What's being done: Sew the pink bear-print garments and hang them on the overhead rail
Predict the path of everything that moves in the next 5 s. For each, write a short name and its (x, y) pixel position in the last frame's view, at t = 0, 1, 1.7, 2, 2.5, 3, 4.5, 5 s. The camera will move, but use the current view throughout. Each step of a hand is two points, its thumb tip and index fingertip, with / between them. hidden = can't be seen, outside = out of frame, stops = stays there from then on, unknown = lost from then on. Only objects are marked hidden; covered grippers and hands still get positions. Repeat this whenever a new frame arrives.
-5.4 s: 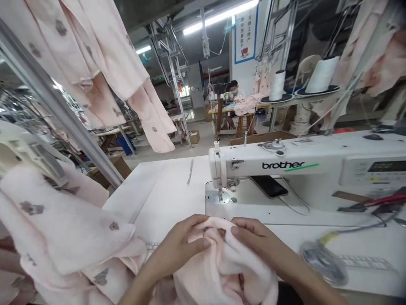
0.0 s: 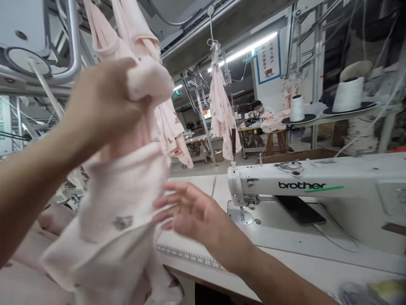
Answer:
pink bear-print garment: (121, 199) (239, 284) (246, 289) (241, 287) (239, 279) (241, 263) (248, 257) (245, 261)
left hand: (155, 98)/(145, 84) (240, 243)/(248, 243) (234, 254)/(240, 236) (231, 251)/(232, 228) (233, 238)/(228, 221) (241, 215)/(238, 207) (239, 212)/(241, 208) (238, 211)/(241, 208)
right hand: (173, 223)/(163, 198) (254, 251)/(256, 270) (239, 242)/(246, 252) (237, 250)/(238, 255) (242, 241)/(240, 249) (246, 217)/(249, 222) (256, 218)/(255, 221) (258, 218)/(254, 219)

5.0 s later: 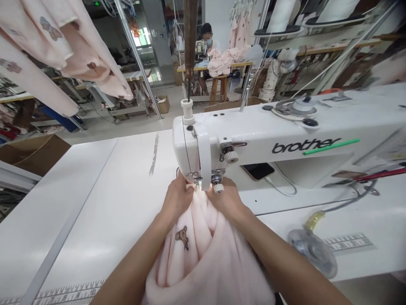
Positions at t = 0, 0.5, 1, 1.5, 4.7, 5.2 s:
pink bear-print garment: (203, 254) (207, 267) (206, 262) (203, 263) hidden hidden
left hand: (190, 185)/(193, 179) (191, 181)/(193, 173) (190, 183)/(193, 171) (190, 185)/(193, 179) unknown
right hand: (214, 186)/(210, 189) (210, 183)/(207, 186) (215, 180)/(210, 180) (215, 181)/(210, 180) unknown

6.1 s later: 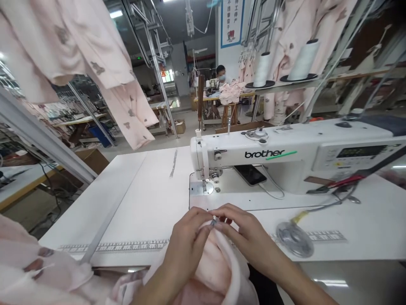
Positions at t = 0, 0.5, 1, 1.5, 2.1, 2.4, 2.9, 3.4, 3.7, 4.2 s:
pink bear-print garment: (213, 271) (211, 277) (201, 270) (205, 258) (204, 239) (206, 237) (208, 230) (206, 236) (206, 239) (205, 235)
left hand: (209, 225)/(217, 223) (202, 235)/(206, 220) (193, 223)/(192, 205) (199, 212)/(194, 189) (201, 189)/(200, 181) (202, 187)/(202, 184) (201, 185)/(202, 183) (201, 184)/(203, 181) (201, 182)/(203, 179) (200, 182)/(202, 176)
right hand: (219, 222)/(213, 220) (210, 230)/(214, 235) (205, 231)/(207, 232) (208, 214)/(207, 221) (209, 189)/(211, 191) (214, 188)/(215, 191) (214, 186)/(215, 191) (215, 185)/(214, 189) (214, 184)/(213, 185) (217, 180)/(216, 180)

